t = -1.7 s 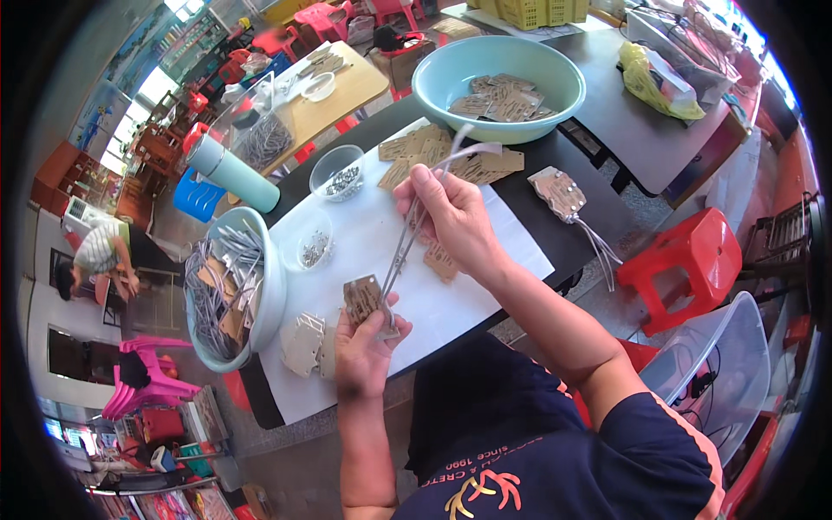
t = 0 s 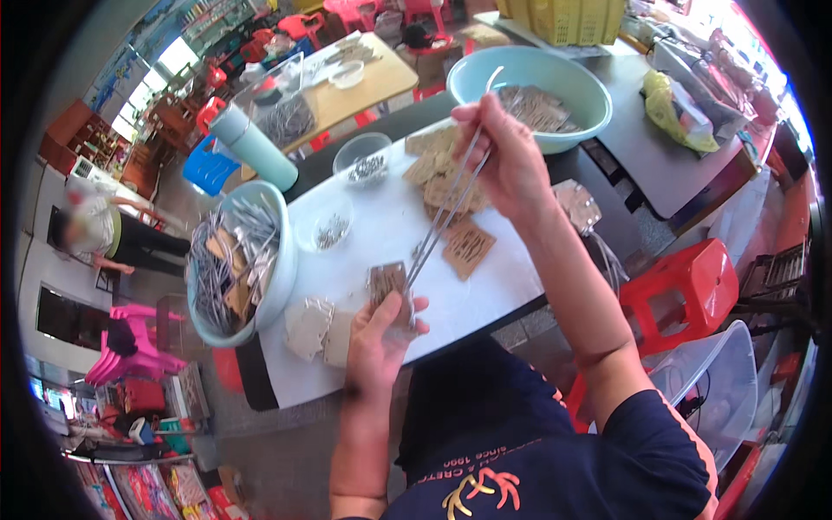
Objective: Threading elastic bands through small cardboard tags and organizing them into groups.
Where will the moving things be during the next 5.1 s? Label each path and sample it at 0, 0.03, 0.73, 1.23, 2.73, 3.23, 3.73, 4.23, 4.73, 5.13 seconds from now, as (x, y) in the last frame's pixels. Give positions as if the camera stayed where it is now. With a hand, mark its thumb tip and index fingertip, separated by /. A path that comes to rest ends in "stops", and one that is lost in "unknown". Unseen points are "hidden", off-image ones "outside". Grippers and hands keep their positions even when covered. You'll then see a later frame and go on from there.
brown printed cardboard tag: (390, 292) (390, 294) (391, 296) (388, 291) (383, 299) (363, 318) (376, 314) (388, 303) (376, 291) (377, 295)
gray elastic cord: (454, 195) (455, 190) (410, 179) (417, 196) (413, 213) (359, 297) (373, 295) (383, 283) (375, 272) (375, 273)
left hand: (394, 297)/(406, 290) (392, 300)/(404, 292) (390, 299)/(401, 293) (383, 291)/(402, 285) (387, 311)/(396, 295) (382, 328)/(376, 320) (396, 328)/(391, 316) (404, 311)/(404, 291) (393, 297)/(389, 276) (400, 296)/(397, 278)
right hand: (495, 99)/(457, 118) (488, 101)/(450, 118) (446, 149)/(424, 139) (450, 127)/(436, 123) (462, 147)/(451, 164) (413, 323)/(407, 325) (413, 321)/(411, 322) (415, 293)/(417, 306) (417, 296)/(422, 283) (416, 288)/(422, 283)

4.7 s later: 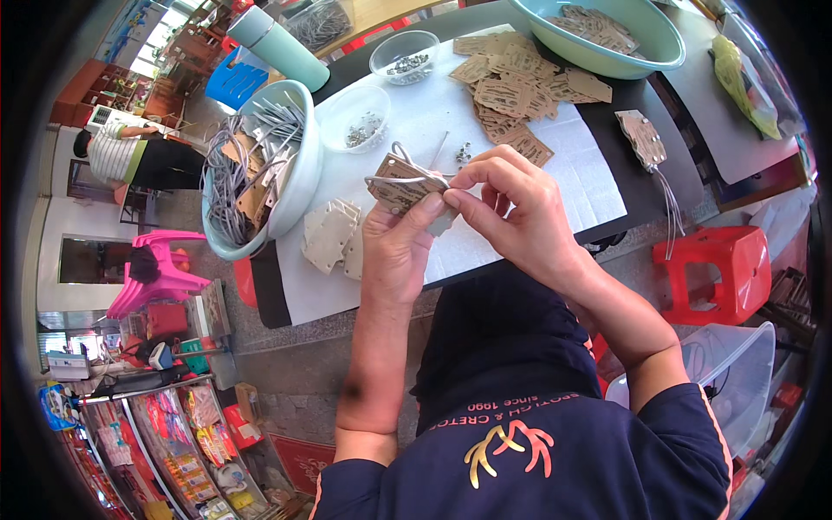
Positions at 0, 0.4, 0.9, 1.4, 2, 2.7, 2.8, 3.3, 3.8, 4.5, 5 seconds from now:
brown printed cardboard tag: (410, 192) (411, 196) (402, 215) (404, 219) (414, 215) (417, 198) (419, 200) (431, 201) (419, 195) (409, 210) (421, 212)
gray elastic cord: (411, 169) (411, 169) (392, 192) (396, 199) (406, 191) (403, 192) (403, 194) (402, 158) (425, 164) (414, 177) (430, 181)
left hand: (430, 201)/(428, 175) (438, 200)/(436, 179) (428, 225)/(427, 199) (436, 241)/(438, 217) (437, 232)/(438, 204) (429, 199)/(438, 187) (424, 195)/(437, 190) (437, 186)/(446, 186) (428, 198)/(435, 189) (417, 214)/(429, 203) (427, 219)/(436, 187)
right hand: (459, 202)/(467, 187) (460, 191)/(468, 185) (464, 206)/(456, 218) (455, 226)/(457, 231) (458, 208)/(456, 218) (436, 197)/(440, 181) (438, 196)/(438, 182) (442, 173)/(443, 160) (459, 208)/(469, 199) (454, 182)/(452, 192) (426, 158)/(431, 170)

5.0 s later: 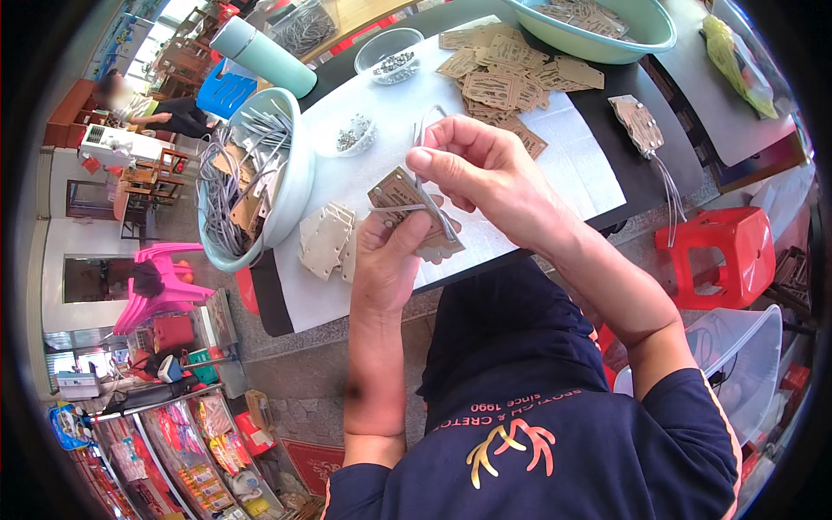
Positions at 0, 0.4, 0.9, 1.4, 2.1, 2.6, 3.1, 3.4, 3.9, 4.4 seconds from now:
brown printed cardboard tag: (413, 213) (414, 204) (422, 216) (402, 228) (427, 222) (439, 228) (438, 227) (439, 223) stops
gray elastic cord: (420, 182) (432, 168) (434, 174) (405, 200) (411, 184) (408, 204) (411, 203) (413, 196) (410, 195) (408, 208)
left hand: (419, 220)/(428, 186) (422, 207)/(426, 182) (428, 223)/(430, 200) (431, 245)/(425, 218) (429, 220)/(417, 192) (421, 242)/(420, 214) (419, 235)/(421, 209) (410, 230)/(412, 192) (407, 226)/(410, 206) (417, 245)/(390, 244)
right hand: (413, 159)/(420, 170) (429, 134)/(432, 149) (433, 130)/(432, 143) (446, 250)/(452, 228) (462, 227)/(475, 225) (476, 237)/(487, 226) (473, 241)/(486, 229) (473, 238)/(484, 224) stops

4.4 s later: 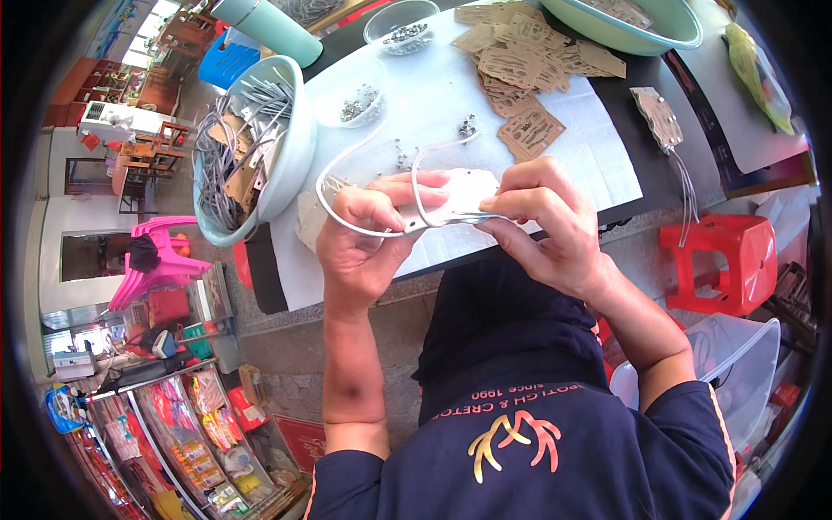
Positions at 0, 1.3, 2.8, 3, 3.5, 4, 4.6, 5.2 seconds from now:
brown printed cardboard tag: (450, 198) (453, 202) (466, 204) (466, 203) (465, 203) (466, 203) (471, 206) (475, 207)
gray elastic cord: (416, 185) (408, 174) (423, 158) (424, 160) (425, 168) stops
left hand: (424, 225)/(394, 222) (404, 187)/(411, 179) (439, 193)/(427, 179) (440, 199)/(429, 189) (442, 198)/(432, 188) (445, 205)/(434, 195) (448, 202)/(437, 190) (448, 199)/(440, 184)
right hand: (487, 224)/(496, 204) (470, 218)/(480, 189) (469, 192)/(480, 186) (466, 196)/(478, 190) (468, 192)/(477, 186) (467, 201)/(470, 192) (464, 194)/(462, 189) (467, 188)/(460, 183)

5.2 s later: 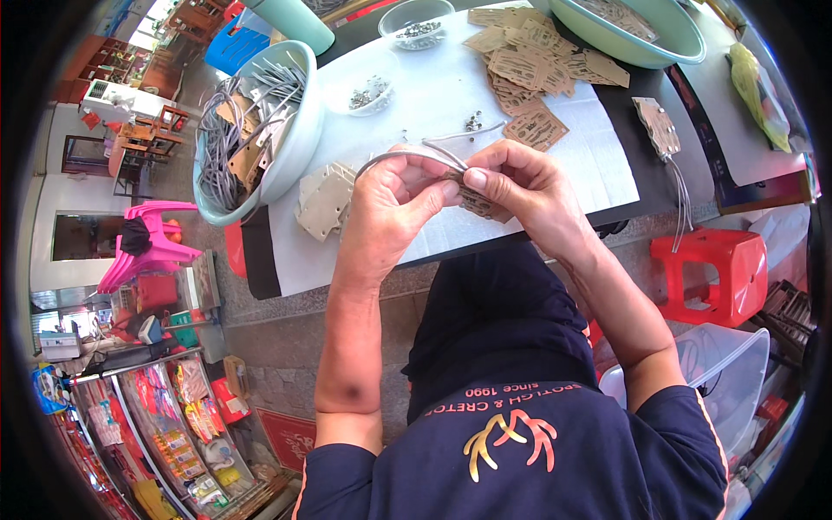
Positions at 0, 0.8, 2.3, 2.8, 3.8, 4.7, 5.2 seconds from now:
brown printed cardboard tag: (480, 198) (482, 194) (480, 196) (469, 198) (474, 209) (470, 220) (464, 218)
gray elastic cord: (438, 152) (445, 149) (463, 141) (451, 146) (459, 144) (470, 139) (469, 136)
left hand: (454, 188)/(447, 173) (456, 187)/(449, 174) (443, 168)/(443, 160) (431, 151)/(442, 152) (443, 178)/(437, 168) (452, 193)/(443, 162) (459, 188)/(439, 151)
right hand: (474, 178)/(466, 173) (473, 171)/(468, 171) (482, 149)/(469, 155) (470, 164)/(462, 170) (462, 177)/(464, 172) (470, 162)/(466, 154) (466, 150)/(458, 151)

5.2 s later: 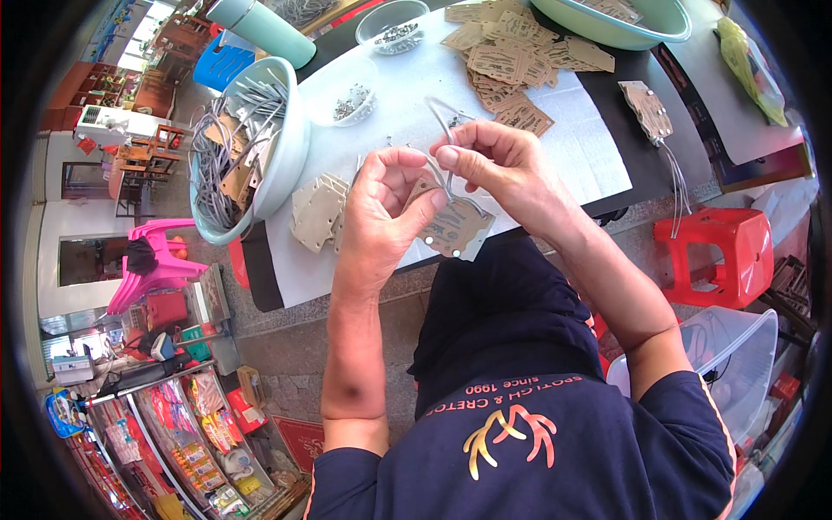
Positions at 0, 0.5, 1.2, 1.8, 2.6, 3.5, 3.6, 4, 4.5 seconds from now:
brown printed cardboard tag: (450, 222) (449, 236) (435, 230) (435, 236) (432, 215) (436, 198) (435, 195) stops
gray elastic cord: (449, 139) (481, 112) (425, 177) (444, 196) (439, 150) (440, 134) (435, 132) (440, 130) (467, 144)
left hand: (443, 192)/(420, 157) (449, 209)/(433, 170) (431, 203)/(406, 181) (436, 205)/(422, 175) (427, 186)/(418, 173) (418, 180)/(419, 166) (414, 179)/(418, 165) (428, 187)/(420, 158) (414, 181)/(409, 155)
right hand: (446, 154)/(440, 155) outside/(463, 7) (464, 184)/(448, 166) (454, 186)/(436, 172) (457, 177)/(444, 158) (443, 180)/(448, 165) (443, 183)/(445, 160) (448, 187)/(451, 158) (483, 183)/(473, 168)

